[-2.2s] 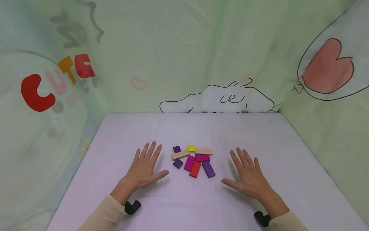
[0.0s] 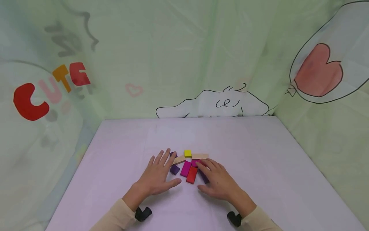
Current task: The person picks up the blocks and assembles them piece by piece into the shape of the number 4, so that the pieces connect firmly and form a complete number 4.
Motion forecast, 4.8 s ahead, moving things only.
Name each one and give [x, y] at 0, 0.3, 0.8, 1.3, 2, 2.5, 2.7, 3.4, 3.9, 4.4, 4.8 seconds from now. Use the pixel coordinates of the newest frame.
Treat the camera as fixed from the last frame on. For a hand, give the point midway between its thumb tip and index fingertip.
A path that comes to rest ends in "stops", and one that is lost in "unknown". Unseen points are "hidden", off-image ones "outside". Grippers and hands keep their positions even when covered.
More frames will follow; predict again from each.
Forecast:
long purple block: [204, 176] [204, 176] [204, 175] [204, 177] [204, 180] [199, 189] [197, 193] [195, 201] stops
left hand: [187, 166] [187, 170] [189, 179] stops
right hand: [205, 175] [206, 178] [207, 179] [208, 180] [207, 182] [203, 189] [201, 194] [199, 204] stops

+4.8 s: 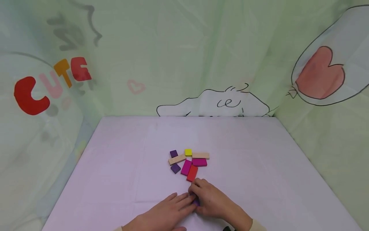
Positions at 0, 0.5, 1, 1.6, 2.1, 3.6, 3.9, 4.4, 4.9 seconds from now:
red block: [193, 173] [193, 173] [193, 173] [192, 174] [192, 174] [188, 182] [190, 181] stops
right hand: [200, 201] [199, 202] [197, 203] [199, 180] [197, 176] [193, 182] [194, 180] [196, 182] [198, 185]

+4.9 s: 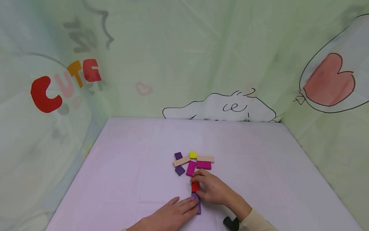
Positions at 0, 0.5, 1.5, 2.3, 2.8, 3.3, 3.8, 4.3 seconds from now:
right hand: [202, 188] [202, 189] [202, 187] [199, 180] [194, 174] [188, 173] stops

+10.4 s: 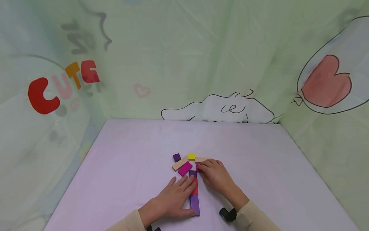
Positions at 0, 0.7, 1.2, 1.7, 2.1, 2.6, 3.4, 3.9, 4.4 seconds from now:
right hand: [208, 171] [209, 169] [209, 175] [209, 176] [209, 176] [207, 179] [205, 183] stops

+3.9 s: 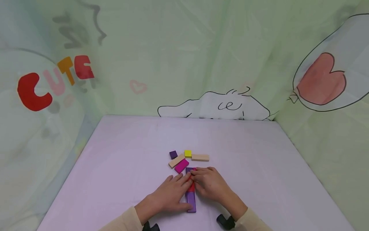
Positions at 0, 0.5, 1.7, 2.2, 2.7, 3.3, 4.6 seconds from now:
magenta block: [182, 166] [182, 166] [182, 166] [182, 166] [180, 167] [176, 171] [178, 172]
left hand: [202, 193] [202, 191] [190, 168] [189, 167] [185, 167] [180, 170] [184, 170]

